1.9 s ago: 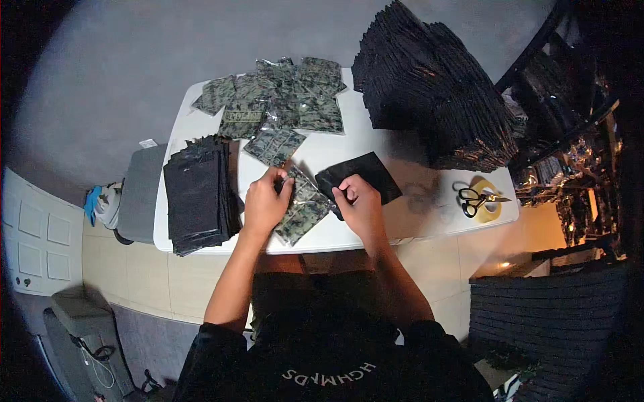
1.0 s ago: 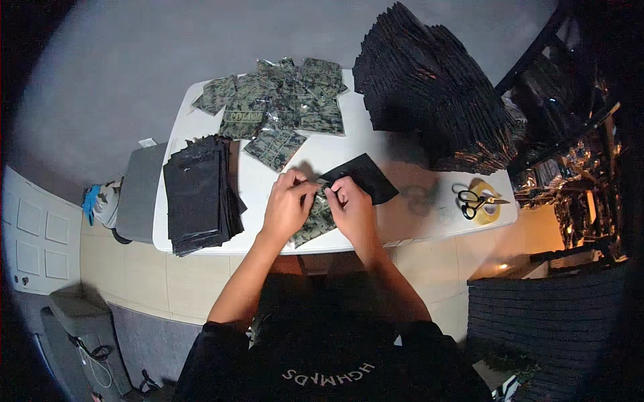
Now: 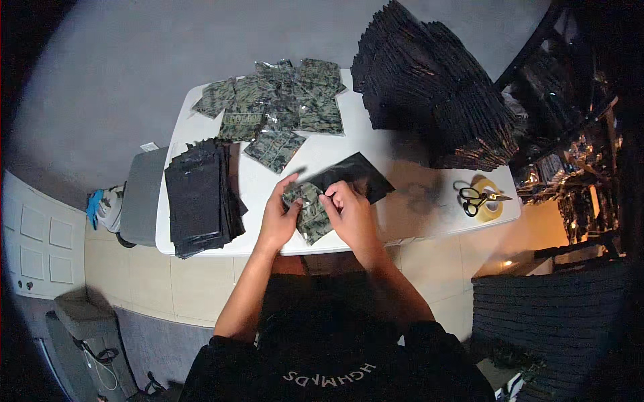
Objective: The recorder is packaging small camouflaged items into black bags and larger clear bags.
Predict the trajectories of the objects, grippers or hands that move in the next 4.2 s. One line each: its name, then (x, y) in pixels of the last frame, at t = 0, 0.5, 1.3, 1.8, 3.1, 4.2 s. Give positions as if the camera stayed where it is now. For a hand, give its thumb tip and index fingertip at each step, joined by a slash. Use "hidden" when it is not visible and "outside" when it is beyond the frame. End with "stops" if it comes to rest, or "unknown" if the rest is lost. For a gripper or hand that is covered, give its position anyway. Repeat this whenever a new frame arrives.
black plastic mailer bag: (354, 180) (349, 180) (349, 177) (319, 203) (319, 201) (326, 176)
left hand: (301, 200)/(299, 177) (305, 190)/(292, 169) (318, 183)/(317, 157) (276, 200)/(271, 176) (304, 203)/(299, 193) (298, 163)/(292, 152)
right hand: (322, 197)/(331, 195) (317, 204)/(326, 200) (316, 196)/(326, 188) (308, 194)/(301, 170) (338, 202)/(329, 186) (360, 159)/(368, 148)

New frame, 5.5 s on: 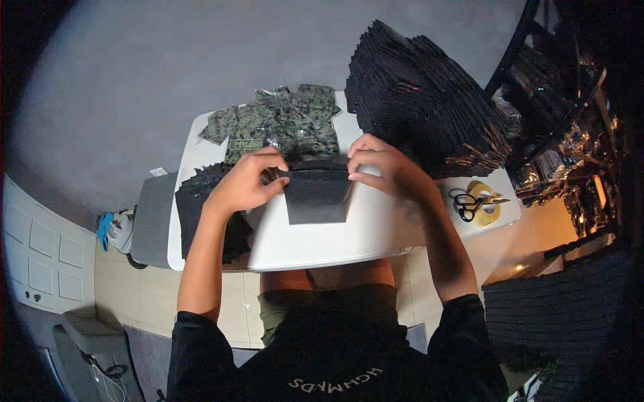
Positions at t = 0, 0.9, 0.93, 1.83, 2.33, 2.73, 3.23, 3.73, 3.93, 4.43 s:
black plastic mailer bag: (317, 192) (322, 197) (322, 200) (315, 222) (316, 223) (316, 226) (315, 206) (322, 224) stops
left hand: (282, 182)/(281, 175) (283, 204)/(283, 193) (283, 201)/(282, 191) (325, 245)/(313, 207) (326, 244)/(313, 209) (299, 234)/(284, 201) (292, 188)/(281, 166) (298, 259)/(300, 241) (320, 227)/(316, 202) (327, 223)/(321, 194)
right hand: (354, 180)/(356, 174) (359, 187)/(363, 181) (359, 186)/(363, 181) (312, 243)/(321, 209) (312, 244)/(321, 211) (325, 239)/(342, 199) (339, 186)/(348, 166) (343, 260)/(341, 241) (326, 222)/(329, 199) (322, 221)/(333, 194)

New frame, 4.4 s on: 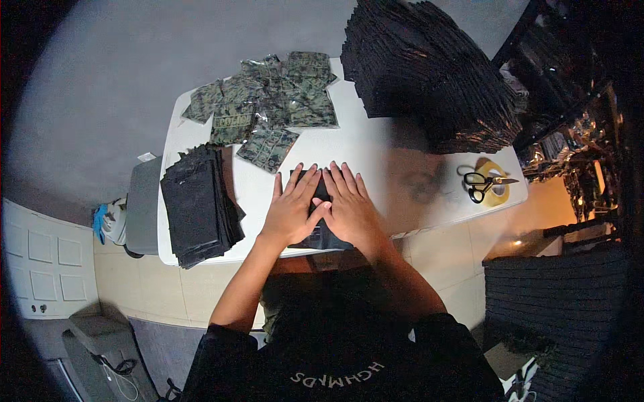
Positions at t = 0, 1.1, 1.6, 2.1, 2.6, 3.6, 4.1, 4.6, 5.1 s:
black plastic mailer bag: (319, 207) (314, 207) (319, 192) (320, 170) (331, 160) (311, 205) (311, 198) stops
left hand: (325, 204)/(317, 171) (278, 184)/(275, 184) (285, 178)/(285, 184) (281, 158)/(284, 155) (277, 186)/(280, 171) (264, 186)/(261, 176) (324, 226)/(312, 185) (328, 225)/(314, 186) (308, 216)/(295, 181)
right hand: (320, 201)/(330, 170) (349, 177)/(356, 167) (345, 168)/(352, 167) (359, 144)/(359, 141) (381, 117)/(374, 114) (354, 183)/(364, 192) (312, 220)/(321, 184) (313, 220)/(322, 185) (321, 226)/(333, 190)

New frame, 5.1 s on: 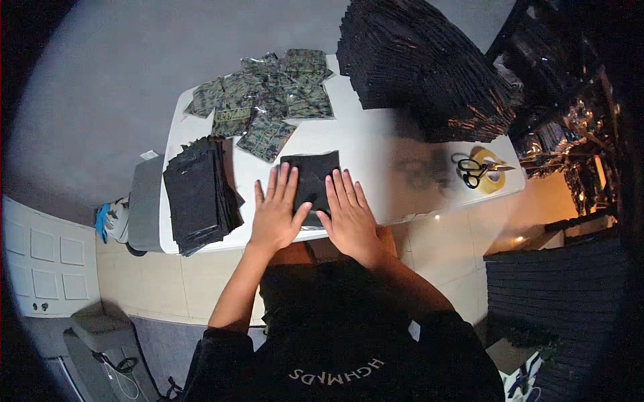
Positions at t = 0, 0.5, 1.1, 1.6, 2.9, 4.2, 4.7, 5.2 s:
black plastic mailer bag: (311, 188) (308, 189) (308, 189) (309, 187) (321, 181) (319, 187) (323, 201) (323, 190)
left hand: (306, 204)/(293, 170) (343, 218)/(340, 214) (382, 234)/(378, 231) (313, 205)/(302, 170) (296, 216)/(286, 177) (325, 220)/(314, 170) (304, 243)/(315, 220) (302, 209)/(298, 180)
right hand: (318, 213)/(329, 178) (407, 192)/(407, 182) (408, 209)/(410, 202) (315, 210)/(318, 178) (350, 221)/(348, 209) (325, 223)/(321, 187) (344, 240)/(337, 225) (343, 205)/(345, 202)

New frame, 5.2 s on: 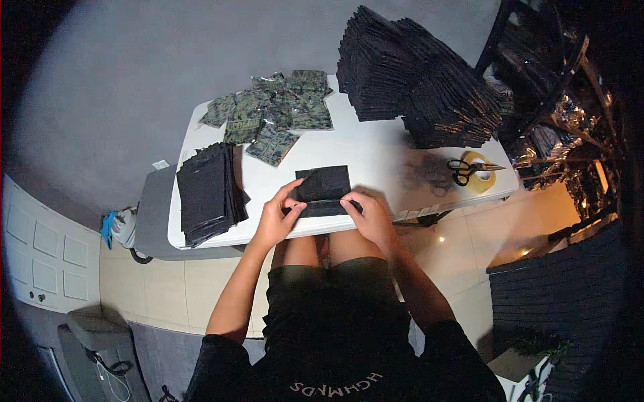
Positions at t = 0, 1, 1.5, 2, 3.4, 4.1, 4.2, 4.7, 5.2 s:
left hand: (304, 208)/(301, 181) (317, 209)/(316, 189) (321, 223)/(312, 192) (313, 223)/(304, 191) (300, 204)/(316, 198) (301, 195)/(295, 190) (307, 202)/(303, 191) (317, 213)/(314, 192) (308, 193)/(313, 173)
right hand: (341, 203)/(343, 201) (339, 197)/(347, 194) (348, 189)/(354, 184) (323, 232)/(320, 203) (323, 234)/(321, 205) (324, 233)/(335, 198) (324, 233)/(335, 199) (325, 234)/(335, 198) (333, 222)/(337, 191)

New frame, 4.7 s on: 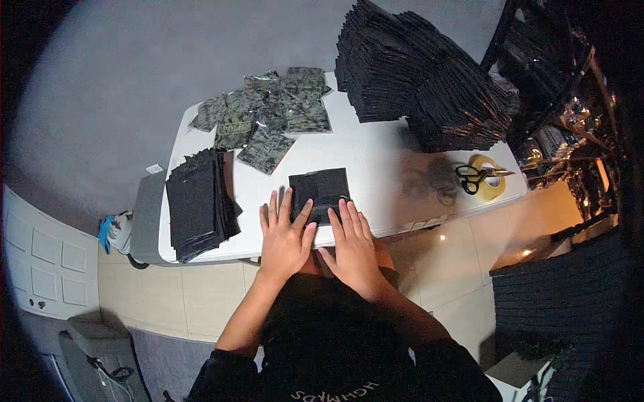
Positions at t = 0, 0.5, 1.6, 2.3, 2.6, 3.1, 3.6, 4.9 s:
black plastic mailer bag: (320, 196) (321, 197) (320, 194) (319, 188) (315, 193) (378, 167) (387, 165) (387, 165)
camouflage patch in clear wrapper: (266, 151) (266, 151) (266, 151) (266, 151) (266, 151) (266, 151) (262, 152) (308, 201)
left hand: (314, 225)/(311, 202) (304, 204)/(309, 181) (315, 225)/(308, 202) (328, 204)/(318, 173) (272, 178)/(288, 172) (280, 178)/(296, 179) (259, 189)/(274, 207) (319, 223)/(312, 197)
right hand: (323, 247)/(334, 209) (331, 235)/(335, 202) (338, 223)/(339, 207) (320, 204)/(328, 175) (303, 222)/(305, 198) (363, 190)/(364, 168) (284, 189)/(279, 166) (320, 220)/(319, 191)

